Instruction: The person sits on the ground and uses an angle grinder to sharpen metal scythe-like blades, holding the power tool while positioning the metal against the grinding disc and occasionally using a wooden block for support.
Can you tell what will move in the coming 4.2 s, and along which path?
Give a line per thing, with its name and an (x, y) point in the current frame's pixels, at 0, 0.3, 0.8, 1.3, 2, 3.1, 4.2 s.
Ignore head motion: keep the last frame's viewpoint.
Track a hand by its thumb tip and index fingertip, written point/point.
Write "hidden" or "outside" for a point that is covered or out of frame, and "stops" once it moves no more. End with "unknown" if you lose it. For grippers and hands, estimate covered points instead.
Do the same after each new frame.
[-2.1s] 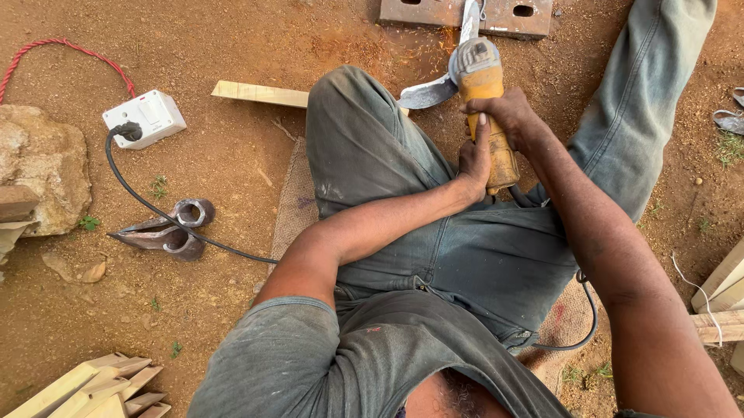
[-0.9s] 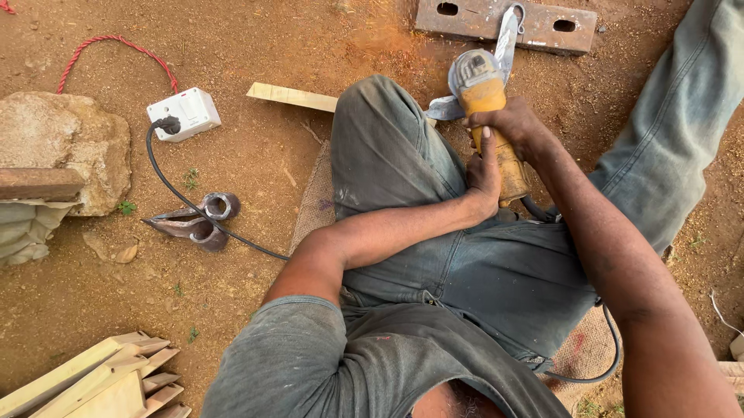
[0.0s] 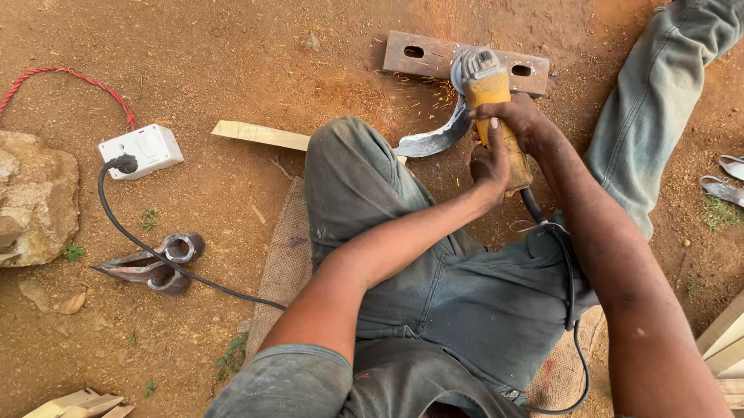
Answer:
yellow angle grinder: (492, 111) (496, 99) (493, 91) (492, 96) (483, 95) (603, 152) (477, 94)
pale wooden stick: (296, 140) (296, 140) (296, 140) (296, 140) (296, 140) (300, 94) outside
curved metal sickle blade: (452, 132) (452, 132) (452, 132) (452, 132) (452, 132) (459, 114) (435, 45)
left hand: (492, 126)/(500, 155) (499, 118)/(504, 137) (491, 110)/(500, 134) (492, 113)/(499, 129) (485, 117)/(495, 135) (290, 95)/(292, 93) outside
right hand: (477, 114)/(480, 107) (486, 101)/(487, 94) (478, 95)/(479, 90) (478, 97)/(481, 92) (469, 105)/(475, 93) (614, 144)/(588, 129) (462, 93)/(461, 85)

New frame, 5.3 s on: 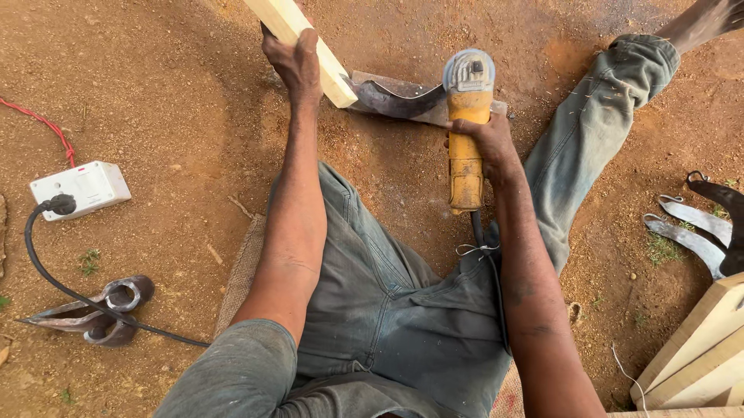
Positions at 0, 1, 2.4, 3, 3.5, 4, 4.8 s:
yellow angle grinder: (467, 125) (511, 147) (485, 151) (448, 148) (443, 155) (434, 174) (478, 143)
pale wooden stick: (293, 33) (355, 189) (381, 253) (380, 248) stops
curved metal sickle blade: (418, 106) (402, 104) (413, 112) (404, 112) (404, 112) (404, 103) (411, 102)
left hand: (309, 34)/(286, 15) (334, 107)/(373, 112) (390, 210)/(364, 165) (392, 206)/(364, 162) (393, 204)/(365, 161) (392, 202)/(364, 158) (387, 201)/(361, 161)
right hand: (450, 124)/(457, 115) (509, 134)/(501, 131) (477, 133)/(474, 134) (437, 137)/(436, 137) (429, 142)/(426, 144) (424, 165)/(419, 161) (470, 127)/(468, 128)

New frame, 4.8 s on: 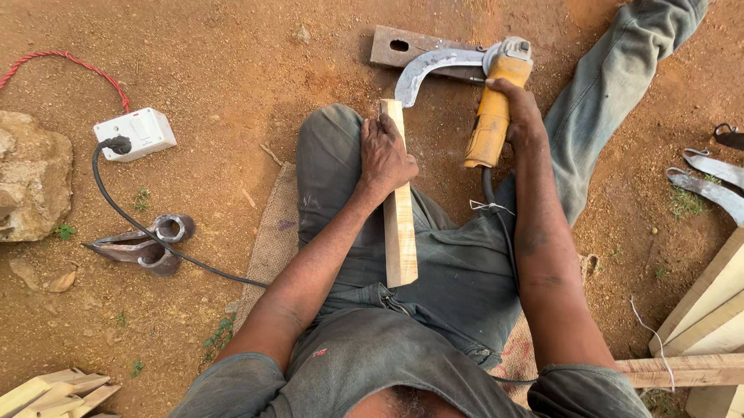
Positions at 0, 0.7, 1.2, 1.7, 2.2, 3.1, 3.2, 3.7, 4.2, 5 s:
yellow angle grinder: (498, 101) (476, 108) (525, 107) (555, 111) (528, 96) (504, 80) (503, 84) (488, 95) (488, 101) (474, 117)
pale wooden stick: (398, 194) (398, 197) (401, 201) (439, 212) (294, 2) (317, 12) (315, 8) (319, 8) (335, 14) (338, 13)
curved metal sickle blade: (432, 59) (437, 60) (449, 68) (466, 83) (450, 88) (446, 90) (450, 90) (443, 87) stops
left hand: (405, 155)/(382, 114) (405, 155)/(381, 114) (409, 145)/(388, 111) (418, 177)/(437, 177) (277, 12)/(292, 0) (282, 1)/outside outside outside/(322, 2) (287, 2)/(328, 8) (295, 0)/(342, 15)
right hand: (490, 83)/(488, 87) (465, 91)/(465, 95) (527, 90)/(522, 93) (567, 92)/(548, 90) (523, 81)/(519, 80) (498, 60)/(489, 68) (496, 64)/(489, 67) (480, 81)/(477, 80) (477, 89)/(473, 92) (464, 104)/(460, 107)

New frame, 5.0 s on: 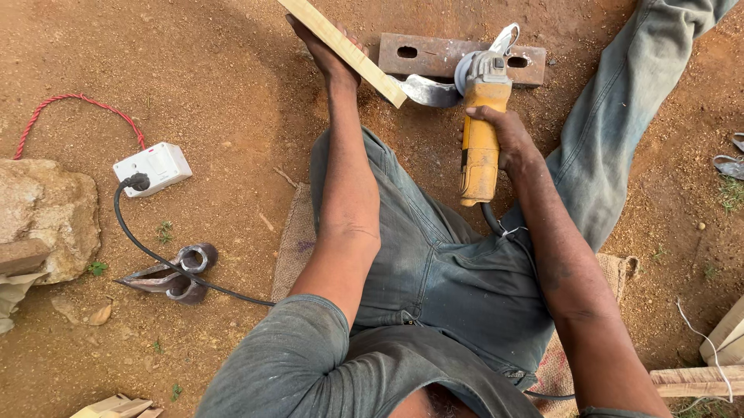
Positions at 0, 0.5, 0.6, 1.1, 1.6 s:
yellow angle grinder: (482, 123) (452, 125) (453, 125) (457, 125) (485, 114)
pale wooden stick: (332, 37) (335, 39) (333, 40) (336, 41) (313, 27)
curved metal sickle blade: (448, 94) (481, 74) (482, 74) (484, 72) (450, 91)
right hand: (470, 112)/(467, 113) (442, 116)/(441, 112) (443, 115)/(442, 110) (446, 115)/(443, 115) (473, 101)/(473, 100)

